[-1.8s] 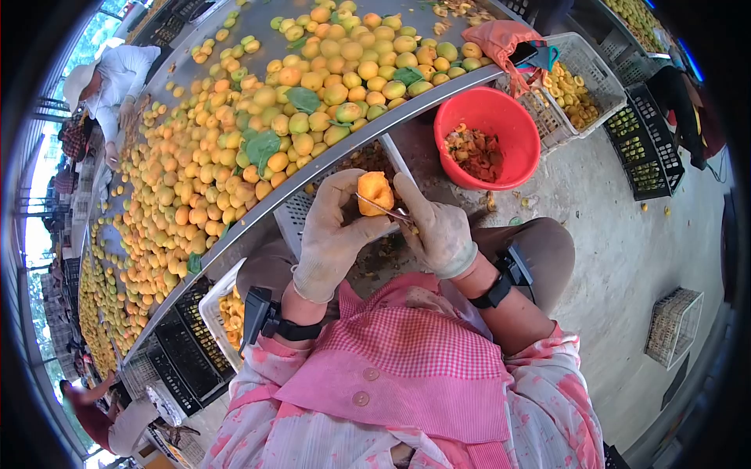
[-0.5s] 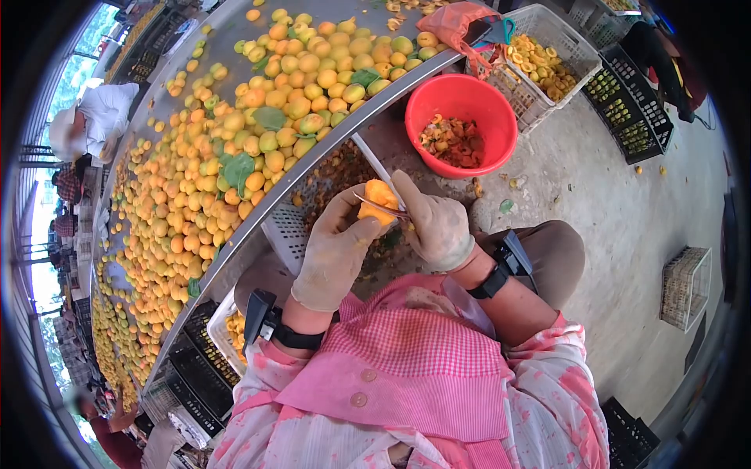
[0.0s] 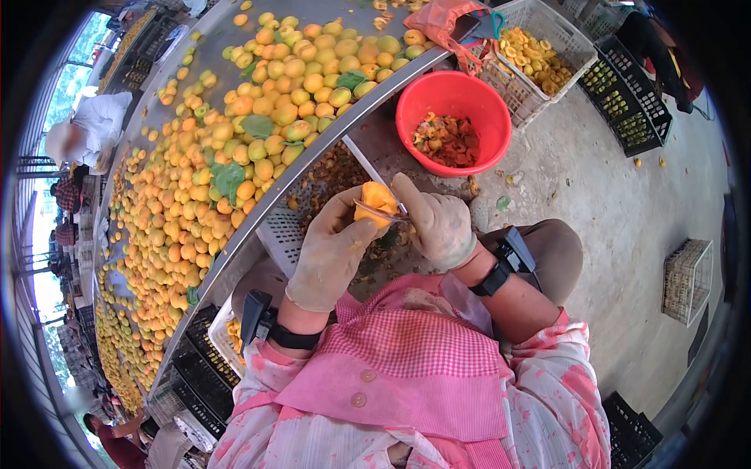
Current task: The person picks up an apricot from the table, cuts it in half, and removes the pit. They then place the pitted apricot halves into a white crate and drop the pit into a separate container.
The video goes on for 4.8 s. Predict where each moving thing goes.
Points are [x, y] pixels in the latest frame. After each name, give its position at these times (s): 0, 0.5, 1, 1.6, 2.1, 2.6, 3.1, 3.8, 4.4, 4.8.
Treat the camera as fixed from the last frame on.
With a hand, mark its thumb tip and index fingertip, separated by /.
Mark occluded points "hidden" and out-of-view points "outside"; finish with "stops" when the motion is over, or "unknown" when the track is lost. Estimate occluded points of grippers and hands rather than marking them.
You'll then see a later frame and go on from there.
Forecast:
red-handled curved knife: [400, 218] [409, 206] [447, 168] [441, 163] [412, 198] [412, 215] [423, 213] [436, 205] [455, 171] [491, 133]
cut apricot piece: [377, 204] [395, 202] [420, 174] [403, 174] [361, 190] [376, 192] [402, 203] [412, 190] [443, 160] [427, 140]
left hand: [365, 222]/[372, 189] [379, 207]/[393, 191] [411, 176]/[420, 160] [410, 196]/[399, 158] [351, 199]/[362, 179] [388, 220]/[388, 203] [401, 230]/[403, 219] [408, 204]/[418, 195] [433, 160]/[446, 159] [425, 139]/[432, 139]
right hand: [417, 224]/[403, 174] [423, 201]/[408, 158] [450, 157]/[437, 121] [420, 161]/[410, 148] [390, 209]/[383, 189] [418, 225]/[402, 169] [434, 220]/[419, 166] [446, 207]/[437, 155] [465, 162]/[453, 121] [484, 141]/[489, 125]

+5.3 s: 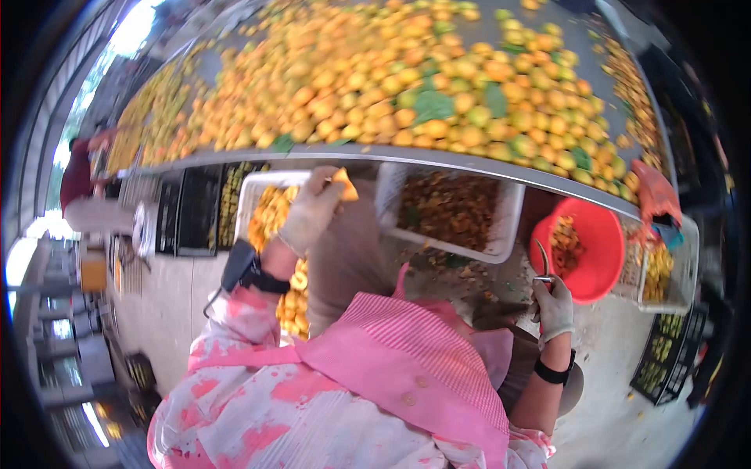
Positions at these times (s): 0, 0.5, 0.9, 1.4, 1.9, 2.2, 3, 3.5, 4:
red-handled curved knife: [544, 278] [478, 267] [469, 260] [494, 281] [506, 277] [516, 269] [561, 274] [571, 324] [556, 342]
yellow-orange apricot: hidden hidden hidden hidden hidden [501, 69] [521, 146] [541, 245] [527, 278]
left hand: [341, 184]/[344, 179] [258, 246]/[262, 247] [256, 226]/[260, 225] [377, 111]/[377, 100] [454, 62]/[452, 46] [497, 72]/[501, 49] [510, 164]/[531, 147] [519, 269]/[564, 230] [499, 294]/[549, 258]
right hand: [536, 281]/[536, 285] [469, 273]/[472, 278] [457, 266]/[462, 269] [502, 263]/[486, 264] [515, 260]/[502, 260] [521, 256]/[506, 256] [562, 282]/[539, 283] [569, 335]/[557, 328] [549, 354]/[549, 346]

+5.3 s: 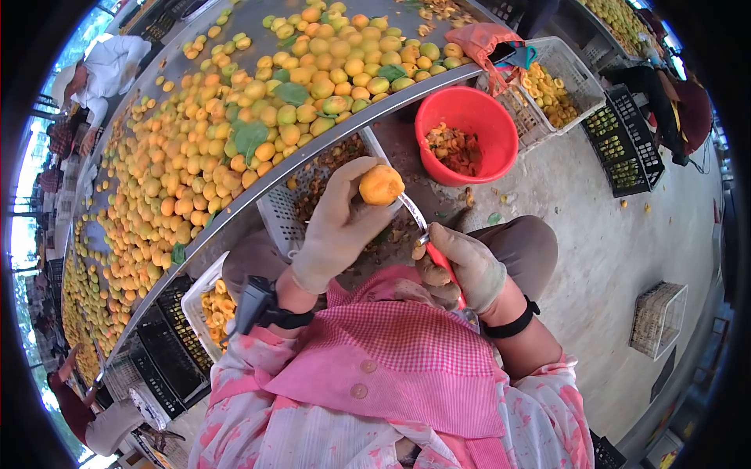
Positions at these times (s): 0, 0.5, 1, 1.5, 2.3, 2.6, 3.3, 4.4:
red-handled curved knife: [427, 239] [436, 234] [464, 188] [488, 156] [406, 198] [379, 226] [362, 258] [376, 251]
yellow-orange apricot: [380, 185] [394, 181] [428, 145] [431, 146] [341, 206] [336, 231] [337, 265] [335, 238]
left hand: [392, 212]/[375, 161] [402, 205]/[394, 160] [433, 165]/[422, 128] [439, 168]/[420, 128] [356, 232]/[330, 180] [358, 266]/[343, 205] [365, 301]/[344, 239] [347, 264]/[339, 211]
right hand: [440, 224]/[418, 254] [446, 217]/[431, 246] [473, 176]/[465, 191] [485, 139]/[464, 145] [382, 215]/[384, 181] [380, 229]/[366, 198] [348, 273]/[347, 212] [370, 264]/[373, 209]

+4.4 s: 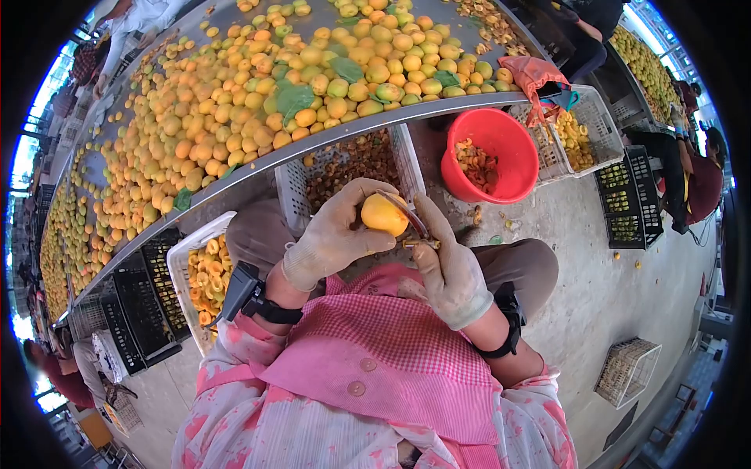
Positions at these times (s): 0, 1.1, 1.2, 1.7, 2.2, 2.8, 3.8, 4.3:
red-handled curved knife: [424, 236] [429, 237] [427, 232] [425, 229] [423, 228] [418, 233] [403, 222] [397, 244]
yellow-orange apricot: [385, 215] [404, 214] [400, 208] [396, 202] [393, 201] [386, 206] [375, 197] [375, 219]
left hand: [392, 243]/[393, 190] [404, 223]/[417, 190] [417, 229]/[410, 188] [413, 215]/[405, 181] [394, 222]/[392, 176] [403, 234]/[382, 176] [392, 219]/[371, 176] [391, 233]/[380, 208]
right hand: [417, 247]/[429, 195] [408, 243]/[435, 182] [407, 242]/[431, 182] [400, 236]/[427, 178] [396, 235]/[422, 177] [393, 238]/[410, 178] [387, 233]/[404, 177] [377, 246]/[370, 187]

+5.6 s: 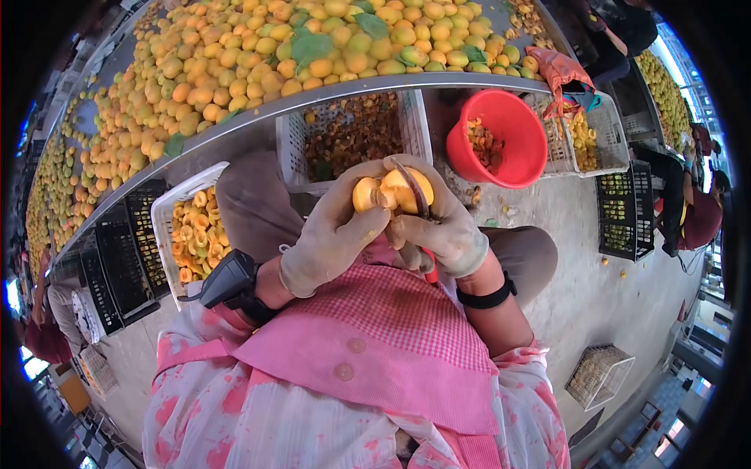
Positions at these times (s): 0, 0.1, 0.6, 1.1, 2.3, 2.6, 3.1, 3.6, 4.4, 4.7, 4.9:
red-handled curved knife: [425, 216] [425, 212] [382, 211] [295, 231] [391, 169] [530, 154] [531, 199] [509, 151] [535, 145] [404, 173] [404, 168]
yellow-orange apricot: [393, 192] [392, 189] [341, 188] [254, 219] [243, 177] [357, 167] [387, 186] [383, 199] [381, 191] [370, 174] [360, 173]
brown apricot pit: [386, 198] [383, 198] hidden hidden [245, 179] [367, 170] [394, 192] [390, 204] hidden hidden hidden
left hand: [380, 206]/[383, 167] [374, 206]/[382, 170] [334, 193]/[338, 174] [250, 228]/[257, 212] [241, 187]/[243, 154] [371, 189]/[376, 156] [422, 212]/[410, 186] [413, 221]/[404, 193] [383, 176]/[402, 178] [367, 213]/[375, 197] [367, 199]/[388, 168]
right hand: [398, 222]/[390, 166] [399, 221]/[389, 160] [360, 222]/[353, 166] [277, 253]/[269, 190] [378, 150]/[355, 165] [510, 110]/[477, 95] [505, 142]/[459, 118] [466, 124]/[430, 110] [524, 109]/[496, 92] [378, 163]/[373, 151] [374, 168]/[370, 157]

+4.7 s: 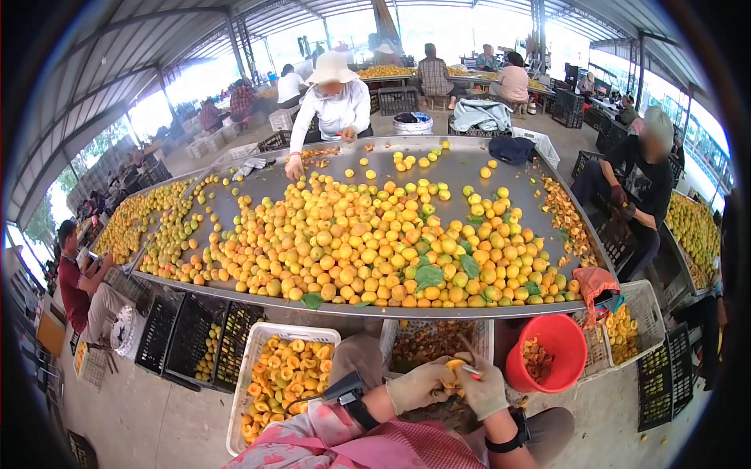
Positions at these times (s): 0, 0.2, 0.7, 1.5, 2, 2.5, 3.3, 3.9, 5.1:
red-handled curved knife: [475, 371] [475, 369] [468, 367] [438, 372] [445, 374] [487, 386] [487, 373] [489, 364] [549, 344]
yellow-orange apricot: [455, 369] [454, 366] [439, 361] hidden hidden hidden hidden hidden hidden
left hand: [447, 392]/[455, 383] [455, 380]/[468, 366] [440, 372]/[445, 365] [258, 396]/[252, 399] [292, 349]/[295, 347] [404, 333]/[409, 334] [416, 256]/[412, 250] [414, 238]/[418, 229] [531, 316]/[537, 319]
right hand: [462, 363]/[461, 356] [459, 366]/[457, 360] [449, 364]/[446, 354] [421, 370]/[420, 367] [429, 373]/[425, 368] [473, 383]/[466, 379] [474, 368]/[468, 368] [478, 361]/[473, 361] [551, 342]/[540, 347]

